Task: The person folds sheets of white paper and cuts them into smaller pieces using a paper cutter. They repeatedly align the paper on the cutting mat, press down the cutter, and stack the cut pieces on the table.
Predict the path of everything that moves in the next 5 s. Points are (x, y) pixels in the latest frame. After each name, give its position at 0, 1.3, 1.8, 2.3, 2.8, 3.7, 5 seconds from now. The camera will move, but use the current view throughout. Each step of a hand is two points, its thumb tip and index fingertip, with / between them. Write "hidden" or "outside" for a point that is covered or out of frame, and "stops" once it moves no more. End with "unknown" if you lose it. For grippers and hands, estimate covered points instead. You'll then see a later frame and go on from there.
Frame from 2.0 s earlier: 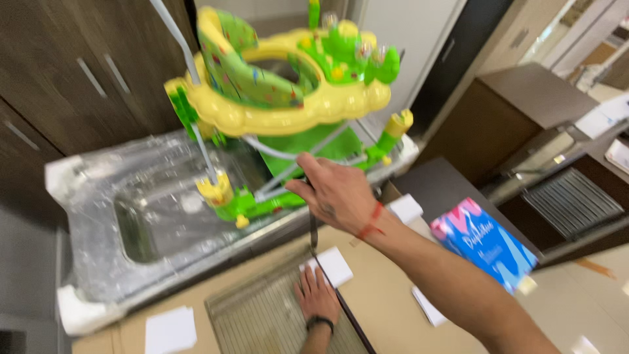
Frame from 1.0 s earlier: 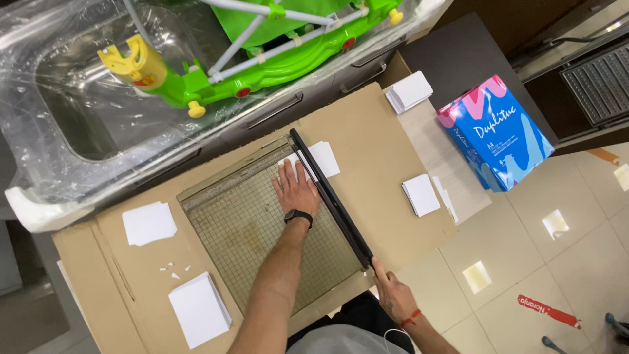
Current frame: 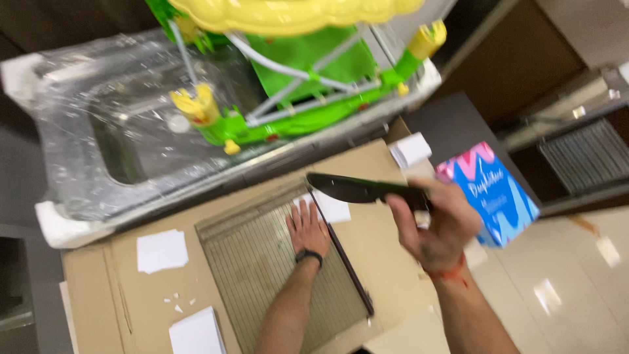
black paper cutter blade arm: (366, 191) (264, 206) stops
small bunch of white paper sheets: (311, 206) (317, 213) (335, 206) stops
small bunch of white paper sheets: (196, 334) (196, 334) (196, 334) (196, 334) (196, 334) (186, 352) outside
left hand: (324, 220)/(313, 201) (304, 226)/(297, 214) (314, 223)/(306, 212) (318, 228)/(309, 213) outside outside outside
right hand: (385, 201)/(419, 200) (328, 213)/(328, 212) (345, 210)/(345, 213) (365, 254)/(368, 255) outside/(274, 348) outside outside

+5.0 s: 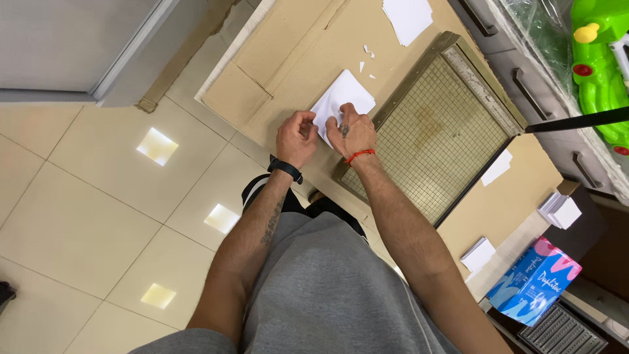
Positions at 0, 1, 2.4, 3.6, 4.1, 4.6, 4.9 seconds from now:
right hand: (331, 119)/(341, 112) (329, 121)/(344, 115) (322, 125)/(343, 109) (318, 129)/(342, 109) (324, 123)/(341, 108) (330, 120)/(336, 116) (331, 121)/(334, 120)

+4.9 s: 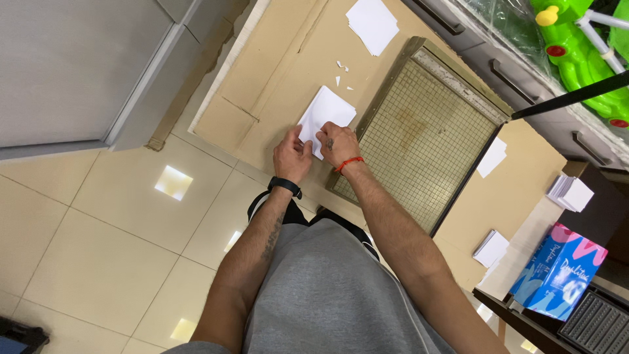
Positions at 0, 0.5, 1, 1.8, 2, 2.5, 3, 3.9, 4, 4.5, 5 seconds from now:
left hand: (309, 142)/(301, 127) (318, 143)/(316, 137) (316, 140)/(314, 134) (313, 139)/(316, 136) (314, 140)/(316, 137) (314, 136)/(314, 137) (311, 136)/(312, 138) (312, 140)/(313, 139) (312, 140)/(312, 138) (311, 139)/(309, 138) (301, 141)/(290, 133)
right hand: (319, 134)/(322, 133) (317, 135)/(323, 134) (318, 140)/(323, 130) (316, 139)/(323, 130) (316, 140)/(323, 131) (318, 136)/(323, 131) (314, 145)/(324, 130) (315, 147)/(325, 132) (315, 146)/(325, 132) (321, 141)/(324, 132) (324, 133)/(322, 132)

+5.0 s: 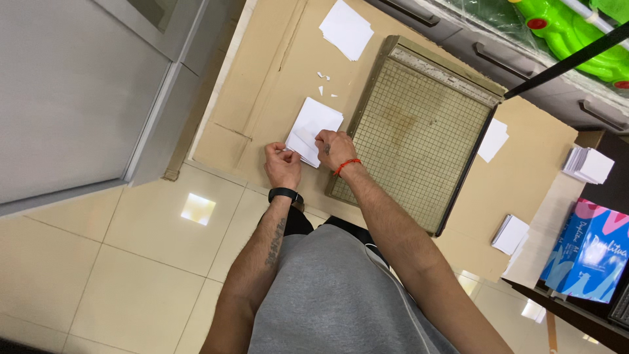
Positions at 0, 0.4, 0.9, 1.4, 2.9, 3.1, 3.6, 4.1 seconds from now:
small bunch of white paper sheets: (313, 129) (313, 130) (350, 156) (393, 180) (454, 180) (471, 152) (482, 136) (480, 135)
left hand: (296, 154)/(285, 147) (306, 144)/(298, 139) (321, 157)/(332, 149) (377, 177)/(386, 172) (442, 179)/(427, 173) (456, 150)/(454, 138) (474, 139)/(476, 116) (476, 137)/(477, 115)
right hand: (317, 142)/(316, 142) (314, 130)/(317, 150) (364, 160)/(368, 140) (406, 189)/(408, 181) (462, 194)/(458, 196) (476, 167)/(472, 170) (487, 149)/(484, 152) (485, 147)/(482, 150)

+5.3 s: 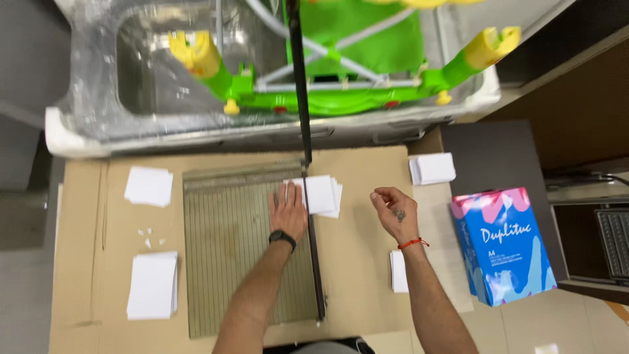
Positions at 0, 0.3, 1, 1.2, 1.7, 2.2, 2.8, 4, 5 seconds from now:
black paper cutter blade arm: (299, 74) (299, 74) (280, 88) (272, 159) (321, 248) (320, 241) (330, 255) (323, 103) (323, 103)
small bunch of white paper sheets: (310, 195) (313, 194) (313, 195) (316, 196) (315, 194) (311, 196) (315, 192) (306, 203) (329, 198)
left hand: (302, 205)/(299, 187) (303, 205)/(301, 184) (304, 205)/(300, 184) (305, 206)/(301, 186) (309, 209)/(305, 186) (307, 213)/(304, 191) (309, 209)/(306, 186) (287, 214)/(284, 192) (301, 210)/(293, 189)
right hand: (372, 196)/(375, 192) (345, 141)/(348, 128) (249, 2)/outside (260, 122)/(290, 109) outside/(337, 323) (329, 338)/(334, 314) (328, 340)/(342, 330) (309, 115)/(314, 101) (346, 228)/(350, 234)

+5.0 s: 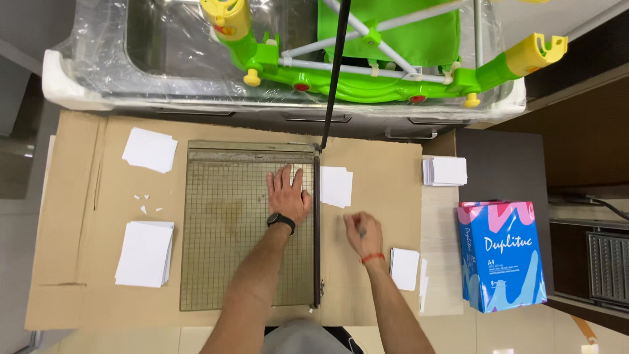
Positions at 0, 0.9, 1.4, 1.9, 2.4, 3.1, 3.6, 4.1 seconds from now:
white paper sheets: (144, 254) (144, 254) (144, 254) (146, 241) (152, 232) stops
left hand: (305, 192)/(301, 169) (177, 292)/(182, 288) (118, 292)/(105, 275) (121, 287)/(121, 268) (117, 280)/(113, 267) (124, 264)/(126, 258) stops
right hand: (348, 215)/(350, 222) (202, 291)/(215, 288) (135, 288)/(135, 271) (131, 285)/(135, 261) (142, 261)/(157, 257) (139, 269)/(145, 258) (132, 273)/(141, 260) (134, 270)/(142, 260)

